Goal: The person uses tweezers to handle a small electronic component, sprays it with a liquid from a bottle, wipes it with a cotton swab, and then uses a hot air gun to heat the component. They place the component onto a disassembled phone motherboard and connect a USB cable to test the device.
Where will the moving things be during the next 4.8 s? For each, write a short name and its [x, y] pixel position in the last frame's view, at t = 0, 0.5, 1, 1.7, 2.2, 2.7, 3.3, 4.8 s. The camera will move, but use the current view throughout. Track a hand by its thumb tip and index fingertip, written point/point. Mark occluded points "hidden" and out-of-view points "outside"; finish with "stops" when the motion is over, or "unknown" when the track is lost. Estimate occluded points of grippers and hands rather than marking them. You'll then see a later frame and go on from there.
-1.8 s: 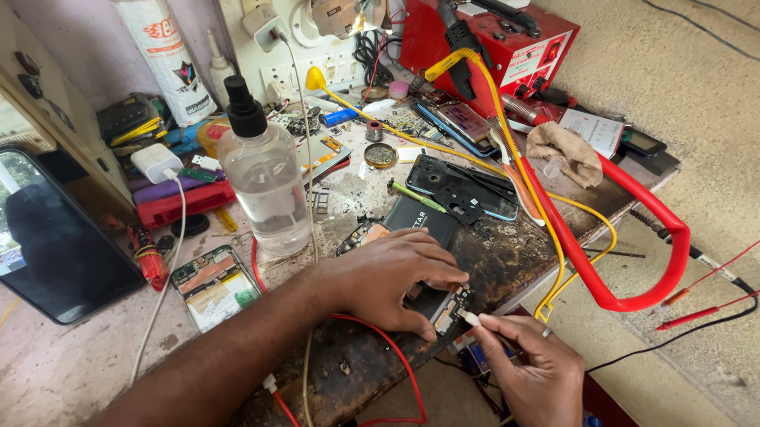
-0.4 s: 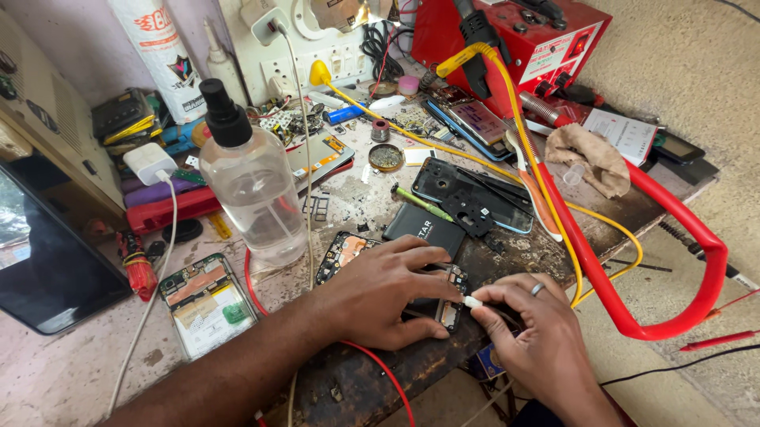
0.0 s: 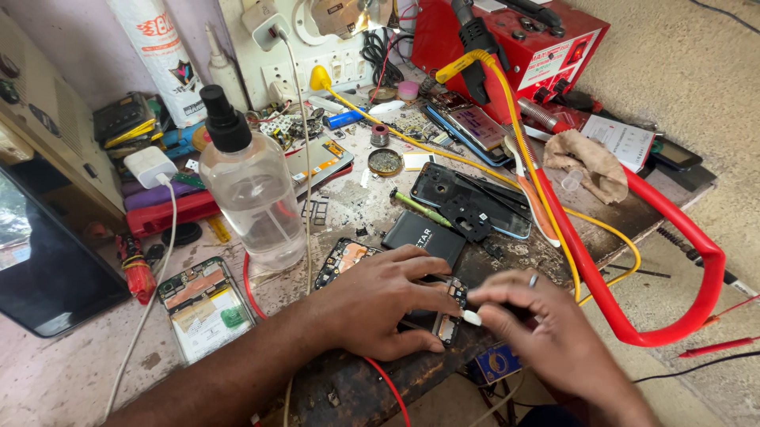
disassembled phone with copper flex cables: [410, 306] [403, 299] [403, 299] [359, 326] stops
white USB charging cable: [471, 317] [466, 311] [463, 308] [455, 306] [446, 306] [450, 297] [451, 300] [451, 291]
black smartphone: [47, 261] [47, 261] [47, 261] [47, 261] [5, 225] [76, 324] [81, 347] [81, 347]
left hand: [437, 353]/[457, 315] [429, 344]/[449, 306] [429, 342]/[448, 306] [146, 302]/[108, 303] [64, 253]/outside [75, 402]/outside outside outside
right hand: [477, 314]/[472, 297] [457, 255]/[447, 227] [463, 312]/[468, 302] [459, 309]/[470, 291] [448, 304]/[458, 286] [451, 303]/[461, 286] [451, 301]/[460, 283] [453, 295]/[462, 282]

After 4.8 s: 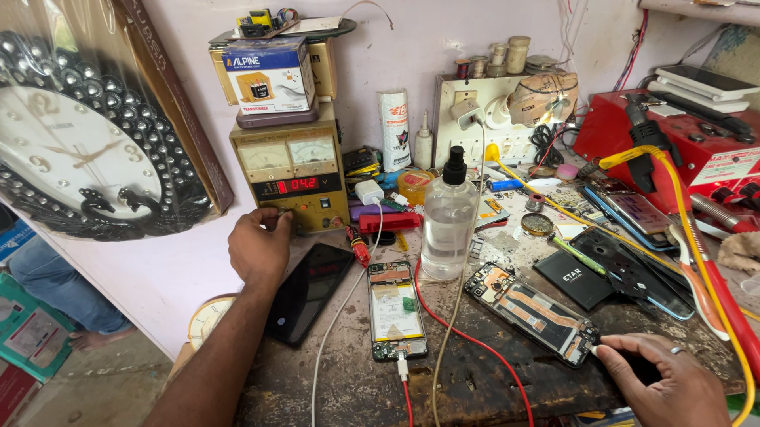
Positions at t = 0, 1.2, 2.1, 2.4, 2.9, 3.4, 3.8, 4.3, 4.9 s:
disassembled phone with copper flex cables: [531, 313] [531, 313] [531, 313] [531, 313] [531, 313] [531, 313] [547, 285] [541, 292] [537, 312]
white USB charging cable: [596, 350] [625, 355] stops
thin red power supply lead: hidden [357, 238] [385, 260] [440, 308] [544, 377] outside [609, 376] [579, 362] [567, 331]
thin yellow power supply lead: hidden [382, 227] [598, 304] [622, 280] [607, 260] [589, 259] [535, 243] [519, 256] [527, 265]
left hand: [287, 215]/[275, 214] [475, 251]/[472, 235] [632, 313]/[623, 278] [586, 290]/[589, 302] [575, 276]/[580, 279] [567, 281]/[571, 285] [514, 264]/[524, 256] [515, 272]/[512, 273] [525, 278]/[523, 280]
right hand: [600, 350]/[610, 342] [552, 353]/[569, 296] [621, 328]/[599, 309] [686, 369]/[667, 345] [729, 368]/[745, 363] [678, 375]/[667, 356] [581, 339]/[599, 308] [579, 351]/[592, 296] [542, 300]/[549, 282]

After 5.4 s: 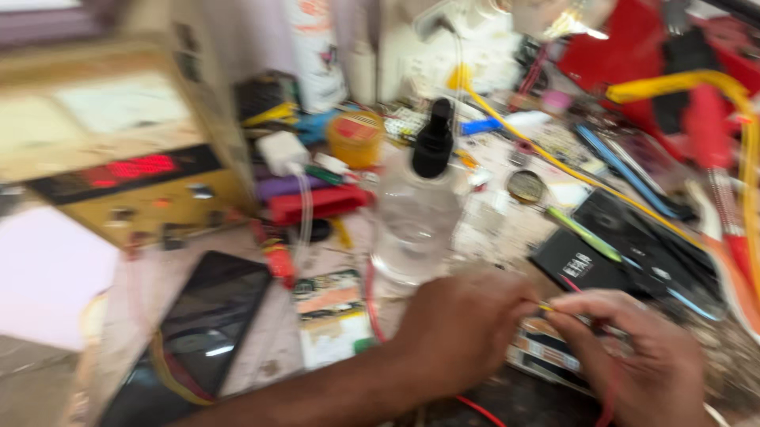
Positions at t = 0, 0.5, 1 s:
thin red power supply lead: [613, 380] [598, 366] [623, 385]
thin yellow power supply lead: [544, 307] [529, 310] [132, 375]
left hand: [530, 311]/[525, 303] [513, 316]/[515, 305] [515, 305]/[512, 293]
right hand: [550, 317]/[557, 301] [541, 317]/[545, 305] [597, 298]/[592, 262]

